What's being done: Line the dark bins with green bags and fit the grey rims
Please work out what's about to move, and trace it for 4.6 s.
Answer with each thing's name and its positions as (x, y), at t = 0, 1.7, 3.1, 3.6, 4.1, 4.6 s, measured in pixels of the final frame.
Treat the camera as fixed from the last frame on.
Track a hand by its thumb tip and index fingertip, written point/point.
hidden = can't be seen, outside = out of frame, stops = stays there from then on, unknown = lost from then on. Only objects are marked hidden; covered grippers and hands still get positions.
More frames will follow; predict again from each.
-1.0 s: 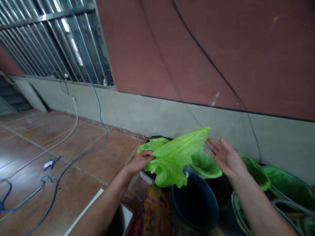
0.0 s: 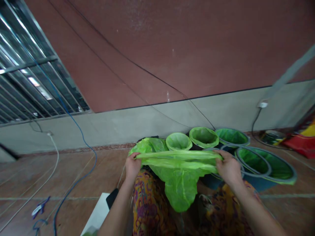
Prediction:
green plastic bin bag: (179, 174) (185, 151) (189, 178) (186, 165) (189, 137) (183, 175)
left hand: (139, 160)/(142, 155) (155, 168)/(157, 160) (159, 170)/(159, 159) (143, 162)/(144, 154) (144, 161)/(149, 156) (161, 176)/(168, 171)
right hand: (215, 160)/(212, 153) (217, 176)/(213, 179) unknown

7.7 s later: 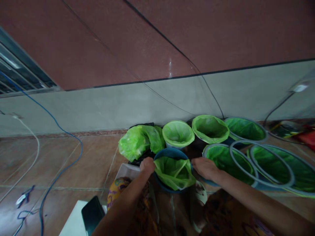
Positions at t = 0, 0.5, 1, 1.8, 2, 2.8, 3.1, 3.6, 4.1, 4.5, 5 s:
left hand: (151, 165)/(153, 164) (155, 163)/(154, 166) (148, 167)/(148, 169) (164, 164)/(163, 165) (162, 160)/(161, 163) (165, 167)/(163, 162) (166, 162)/(167, 161) (161, 159)/(160, 162) (156, 160)/(157, 161) (158, 160)/(159, 162) (156, 159)/(156, 159)

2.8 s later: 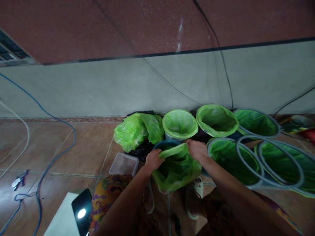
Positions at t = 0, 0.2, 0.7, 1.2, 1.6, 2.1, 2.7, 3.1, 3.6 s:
left hand: (163, 160)/(161, 155) (165, 155)/(166, 154) (159, 152)/(159, 154) (154, 152)/(155, 153) (156, 152)/(157, 154) (154, 151)/(154, 151) (159, 151)/(159, 148) (151, 155)/(153, 151) (166, 151)/(163, 149)
right hand: (189, 144)/(187, 146) (181, 152)/(174, 142) (180, 147)/(181, 150) (187, 155)/(184, 145) (181, 149)/(180, 152) unknown

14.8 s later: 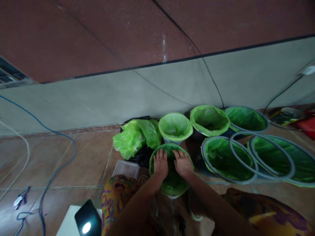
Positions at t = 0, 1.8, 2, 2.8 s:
left hand: (164, 162)/(165, 152) (158, 148)/(158, 148) (156, 150)/(159, 151) (165, 148)/(164, 148)
right hand: (177, 160)/(175, 152) (175, 145)/(173, 146) stops

